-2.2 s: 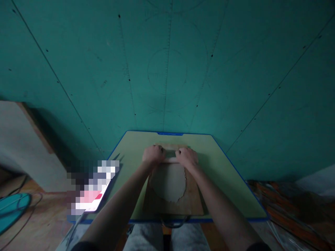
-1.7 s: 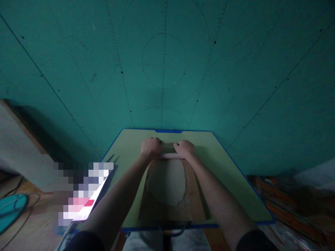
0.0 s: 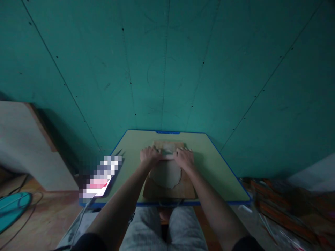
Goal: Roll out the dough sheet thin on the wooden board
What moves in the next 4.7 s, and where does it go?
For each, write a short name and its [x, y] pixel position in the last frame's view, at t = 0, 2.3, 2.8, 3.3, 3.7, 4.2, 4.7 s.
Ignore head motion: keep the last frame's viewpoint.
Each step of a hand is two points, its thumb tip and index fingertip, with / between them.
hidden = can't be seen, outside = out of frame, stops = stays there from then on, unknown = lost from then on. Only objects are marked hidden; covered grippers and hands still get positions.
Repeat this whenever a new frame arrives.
wooden rolling pin: [167, 158] [166, 169] [165, 169] [165, 169] [167, 170] [165, 173] [166, 178]
right hand: [176, 152]/[176, 154] [178, 167]/[176, 167] [178, 167]/[176, 168] [178, 168]/[176, 168] [178, 168]/[175, 168] [184, 178]/[176, 170] [185, 176]/[179, 177]

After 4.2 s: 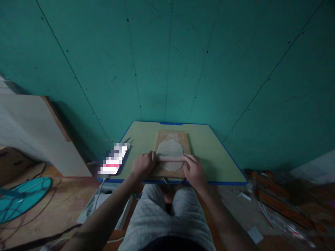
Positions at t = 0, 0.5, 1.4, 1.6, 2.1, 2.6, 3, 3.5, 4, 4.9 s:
wooden rolling pin: [170, 158] [171, 162] [170, 160] [169, 163] [171, 168] [172, 172] [168, 178] [174, 174] [177, 174] [187, 160]
left hand: [154, 156]/[152, 158] [153, 160]/[150, 164] [154, 156]/[151, 159] [154, 161]/[151, 165] [156, 166]/[151, 174] [163, 200]/[164, 181] [167, 211]/[161, 187] [178, 205]/[172, 181] unknown
right hand: [187, 162]/[179, 156] [188, 160]/[182, 161] [181, 147]/[180, 152] [181, 151]/[181, 156] [184, 155]/[184, 159] [172, 144]/[172, 148] [158, 143]/[158, 145] [169, 149]/[165, 142] [182, 151]/[176, 144] [201, 160]/[200, 166]

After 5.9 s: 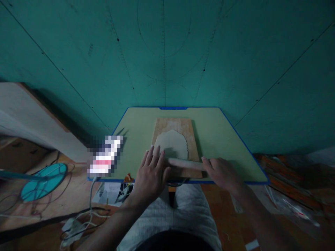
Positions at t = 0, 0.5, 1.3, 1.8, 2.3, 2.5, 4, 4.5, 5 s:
wooden rolling pin: [184, 164] [187, 160] [188, 170] [184, 175] [174, 179] [173, 186] [170, 186] [177, 188] [178, 184]
left hand: [168, 165]/[165, 150] [178, 135]/[172, 129] [172, 152]/[165, 139] [159, 164]/[161, 152] [166, 142]/[169, 135] [179, 145]/[181, 140] [185, 151]/[184, 143] [200, 151]/[196, 143] [197, 159]/[196, 147]
right hand: [208, 165]/[203, 161] [207, 163]/[202, 159] [207, 170]/[201, 164] [201, 169]/[204, 180] [180, 201]/[177, 204] [169, 213]/[163, 217] unknown

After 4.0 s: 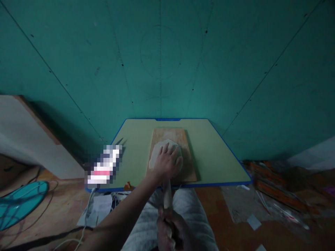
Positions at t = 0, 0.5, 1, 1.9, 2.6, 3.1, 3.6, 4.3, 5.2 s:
wooden rolling pin: [167, 192] [175, 194] [175, 189] [182, 187] [198, 193] [186, 168] [176, 158] [179, 153] [177, 149]
left hand: [181, 158]/[179, 150] [193, 157]/[190, 150] [191, 164]/[189, 154] [194, 164]/[194, 160] [209, 172]/[199, 169] [175, 165]/[173, 152] [168, 157]/[161, 155] [173, 139]/[168, 137] [175, 131]/[172, 133]

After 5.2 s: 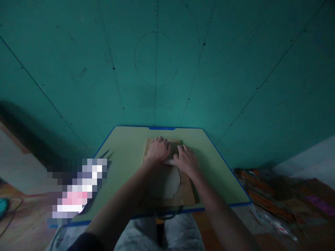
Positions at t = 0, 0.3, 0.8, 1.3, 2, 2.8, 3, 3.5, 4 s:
wooden rolling pin: [171, 162] [171, 172] [170, 171] [170, 158] [171, 157] [170, 167] [170, 163] [170, 155] [170, 155]
left hand: [169, 142]/[166, 144] [168, 158]/[164, 158] [166, 159]/[162, 158] [165, 142]/[164, 143] [165, 144]/[161, 142] [170, 161]/[164, 160] [169, 157]/[163, 156] [164, 144]/[161, 146] [164, 147]/[158, 148]
right hand: [176, 154]/[177, 149] [172, 167]/[175, 160] [172, 167]/[175, 157] [173, 147]/[174, 147] [173, 148]/[175, 143] [173, 166]/[173, 161] [173, 157]/[175, 157] [175, 144]/[175, 148] [174, 147]/[175, 150]

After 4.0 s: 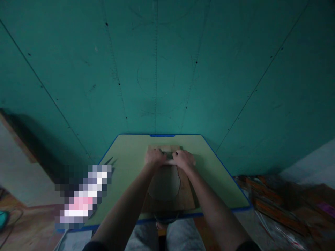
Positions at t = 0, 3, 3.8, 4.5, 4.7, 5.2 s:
wooden rolling pin: [171, 162] [172, 158] [170, 166] [171, 184] [163, 185] [162, 186]
left hand: [164, 153]/[159, 155] [162, 146]/[159, 146] [160, 162]/[159, 161] [160, 213]/[172, 191] [155, 221]/[167, 200] [167, 219]/[176, 211]
right hand: [175, 153]/[176, 157] [180, 147]/[182, 149] [180, 162]/[182, 164] [175, 164]/[174, 157] [162, 166]/[162, 158] [146, 160]/[150, 158]

